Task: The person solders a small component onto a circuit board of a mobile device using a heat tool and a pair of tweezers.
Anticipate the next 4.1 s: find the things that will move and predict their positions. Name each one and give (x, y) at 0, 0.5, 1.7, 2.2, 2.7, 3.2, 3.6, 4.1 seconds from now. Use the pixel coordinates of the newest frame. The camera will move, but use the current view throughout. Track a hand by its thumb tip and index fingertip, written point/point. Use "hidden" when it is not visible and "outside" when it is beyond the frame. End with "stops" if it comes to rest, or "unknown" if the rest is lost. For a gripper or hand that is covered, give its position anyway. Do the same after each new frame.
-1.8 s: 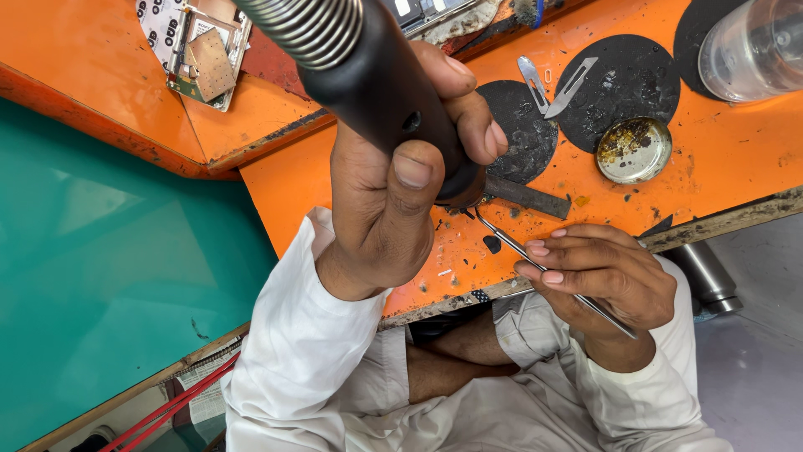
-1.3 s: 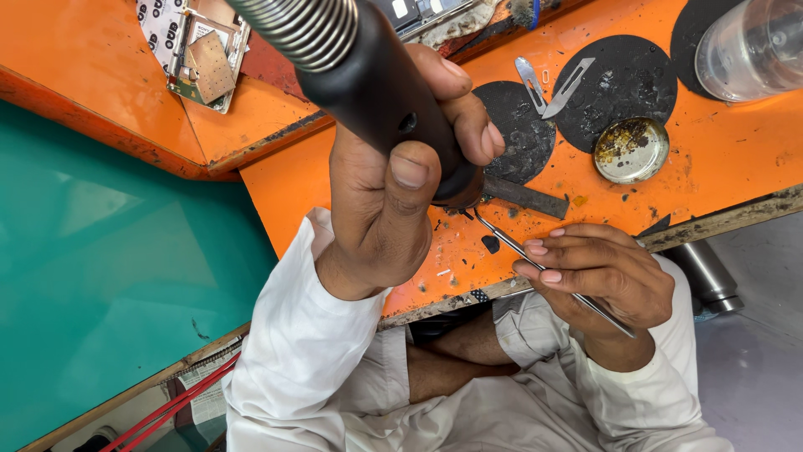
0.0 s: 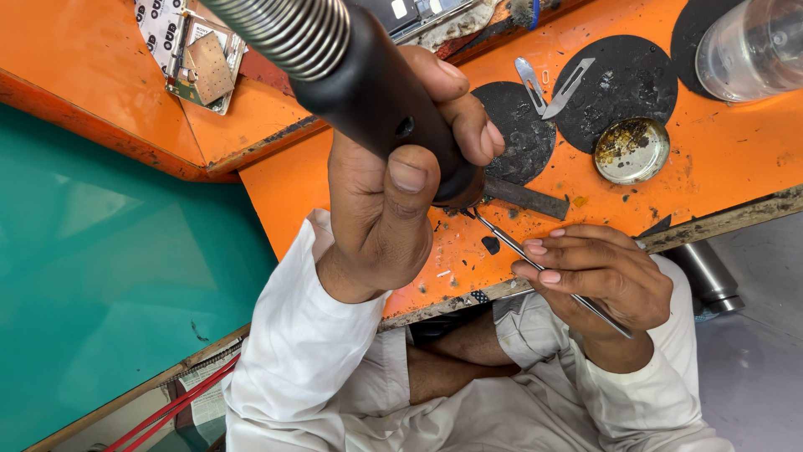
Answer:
tiny silver component: hidden hidden hidden hidden hidden hidden (476, 203) (464, 221)
left hand: (411, 166)/(451, 94) (411, 167)/(450, 93) (415, 169)/(455, 97) (411, 174)/(454, 95) (407, 170)/(447, 95) (407, 170)/(446, 94) (400, 168)/(441, 93) (394, 170)/(436, 95)
right hand: (513, 269)/(548, 271) (514, 266)/(546, 270) (512, 265)/(544, 269) (511, 263)/(546, 270) (511, 272)/(544, 270) (511, 271)/(545, 273) (512, 276)/(544, 280) (517, 294)/(540, 290)

